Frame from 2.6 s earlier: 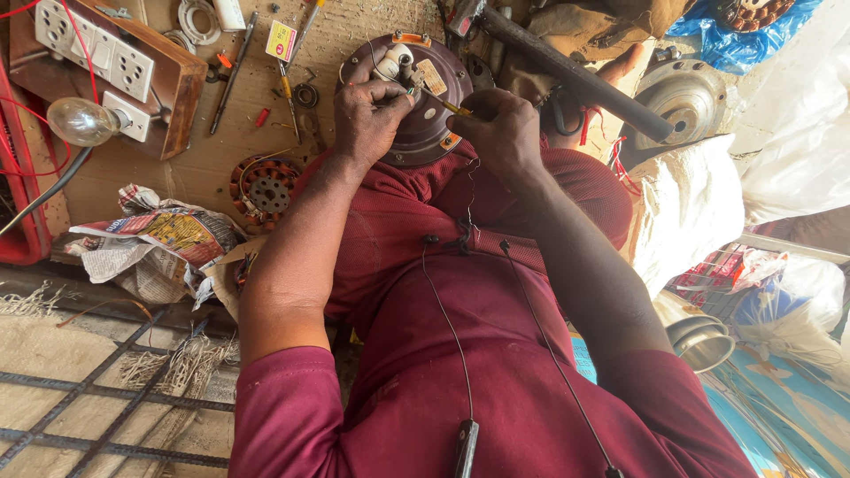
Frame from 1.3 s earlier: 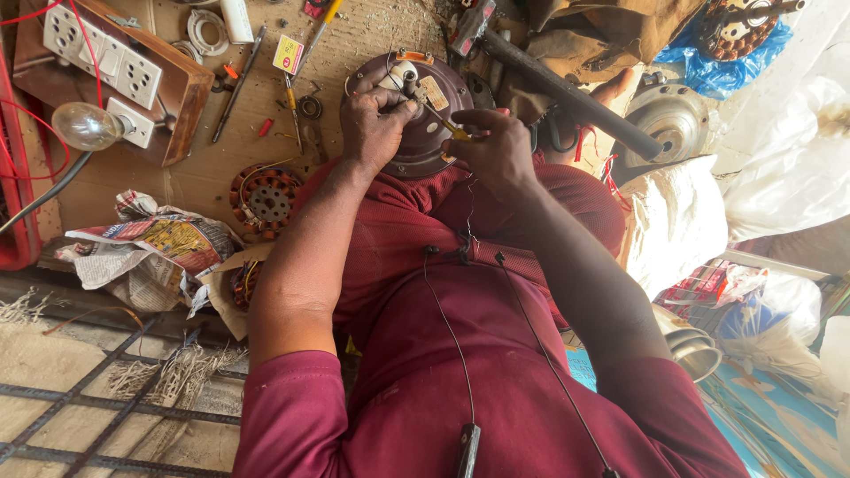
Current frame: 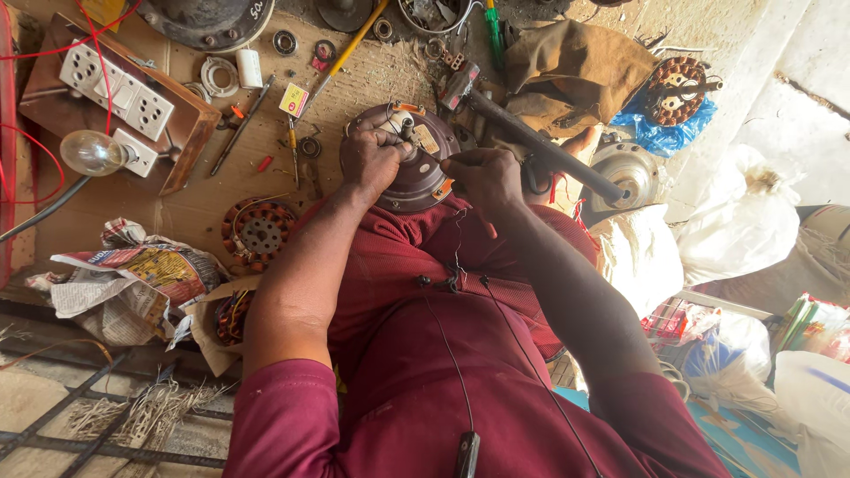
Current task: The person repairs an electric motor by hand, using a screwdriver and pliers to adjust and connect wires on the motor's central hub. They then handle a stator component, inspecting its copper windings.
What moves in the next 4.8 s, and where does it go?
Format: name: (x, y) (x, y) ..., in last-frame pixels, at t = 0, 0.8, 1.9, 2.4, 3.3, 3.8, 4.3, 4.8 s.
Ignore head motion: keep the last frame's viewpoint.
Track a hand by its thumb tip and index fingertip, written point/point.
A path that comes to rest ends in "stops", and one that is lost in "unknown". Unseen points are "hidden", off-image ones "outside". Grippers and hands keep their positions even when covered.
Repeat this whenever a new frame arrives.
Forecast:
maroon fan motor with capacitor: (404, 157) (402, 164) (422, 157) (398, 172) (16, 363) outside hidden hidden
small yellow screwdriver: (433, 159) (480, 167) (481, 178) (461, 193) (429, 215) (382, 161) (369, 175) (407, 160)
left hand: (410, 148)/(402, 145) (374, 172)/(368, 147) (390, 135)/(399, 136) (385, 164)/(387, 157) (19, 381)/(29, 375) outside unknown
right hand: (450, 169)/(452, 165) (451, 191)/(459, 185) (475, 196)/(483, 171) (471, 210)/(473, 190) (460, 206)/(461, 189) (459, 214)/(461, 199) (426, 227)/(425, 214) (439, 217)/(435, 206)

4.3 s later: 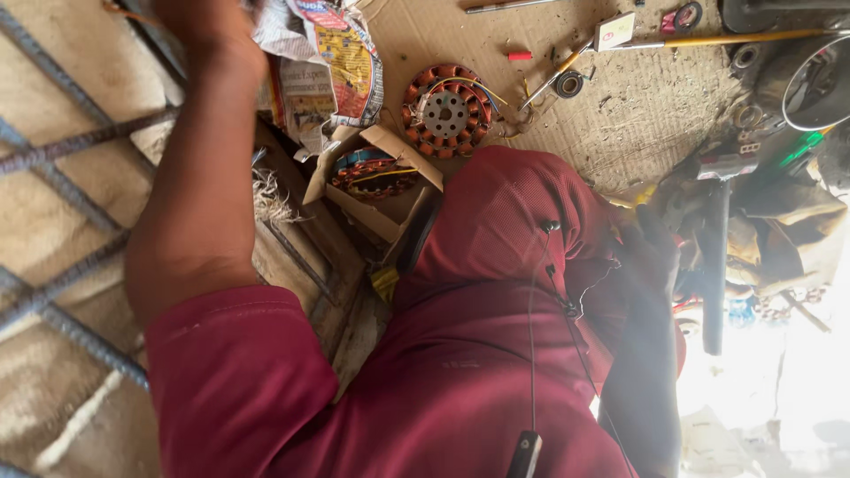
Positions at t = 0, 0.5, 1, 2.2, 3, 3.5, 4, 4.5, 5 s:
copper-wound stator with blue rim: (372, 175) (372, 175) (372, 175) (670, 293) (614, 268) (610, 263) (613, 276) (621, 292) (650, 313)
small cardboard box: (372, 189) (372, 189) (258, 267) (528, 51) stops
right hand: (647, 291)/(649, 275) (665, 293)/(664, 277) (634, 241)/(633, 226) (748, 399)/(685, 329) (608, 360)/(623, 282) (592, 365)/(618, 280) (616, 367)/(623, 292) (688, 426)/(647, 313) (704, 392)/(654, 363)

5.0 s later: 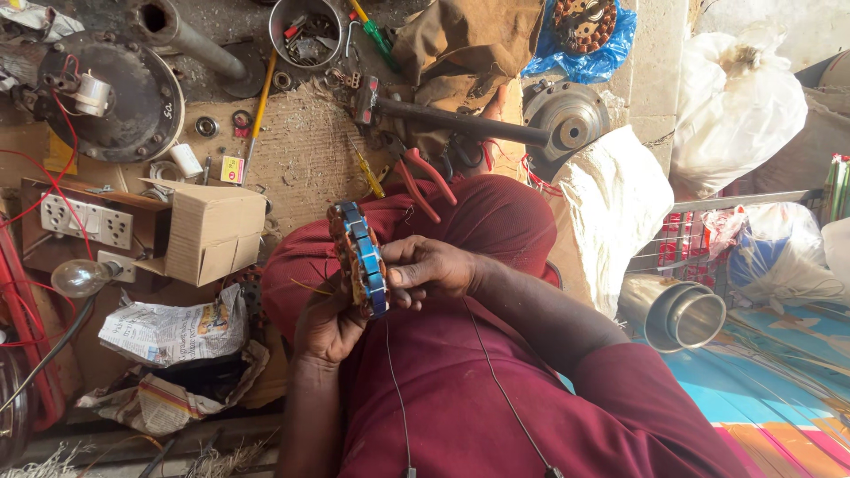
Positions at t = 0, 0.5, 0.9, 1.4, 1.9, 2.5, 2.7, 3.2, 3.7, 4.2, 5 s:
copper-wound stator with blue rim: (359, 259) (376, 269) (354, 252) (362, 249) (366, 253) (349, 249) (350, 251) (354, 251) (392, 246) (397, 251) (415, 247)
left hand: (342, 280)/(362, 264) (355, 288)/(368, 261) (341, 279)/(327, 247) (321, 291)/(317, 257) (244, 289)/(321, 237) (253, 280)/(318, 241) (260, 279)/(321, 245) (277, 273)/(329, 239) (335, 271)/(360, 243) (395, 299)/(387, 251) (355, 299)/(335, 270)
right hand: (393, 266)/(378, 283) (419, 288)/(384, 277) (403, 249)/(375, 225) (398, 243)/(375, 225) (400, 247)/(371, 237) (385, 258)/(374, 219) (382, 274)/(370, 222) (377, 296)/(360, 230) (399, 300)/(367, 192) (425, 241)/(362, 238) (407, 186)/(361, 189)

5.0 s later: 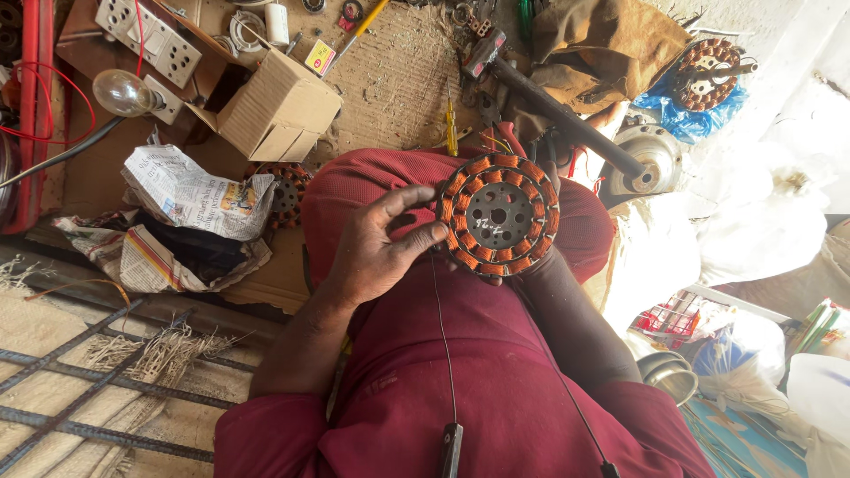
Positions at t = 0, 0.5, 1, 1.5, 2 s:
copper-wound stator with blue rim: (498, 215) (499, 217) (484, 208) (384, 208) (343, 256)
left hand: (440, 230)/(431, 194) (437, 215)/(440, 189) (430, 199)/(442, 180) (333, 179)/(362, 175) (343, 232)/(327, 215)
right hand: (533, 154)/(488, 133) (541, 154)/(488, 132) (544, 157)/(491, 129) (440, 188)/(423, 165) (417, 203)/(400, 204)

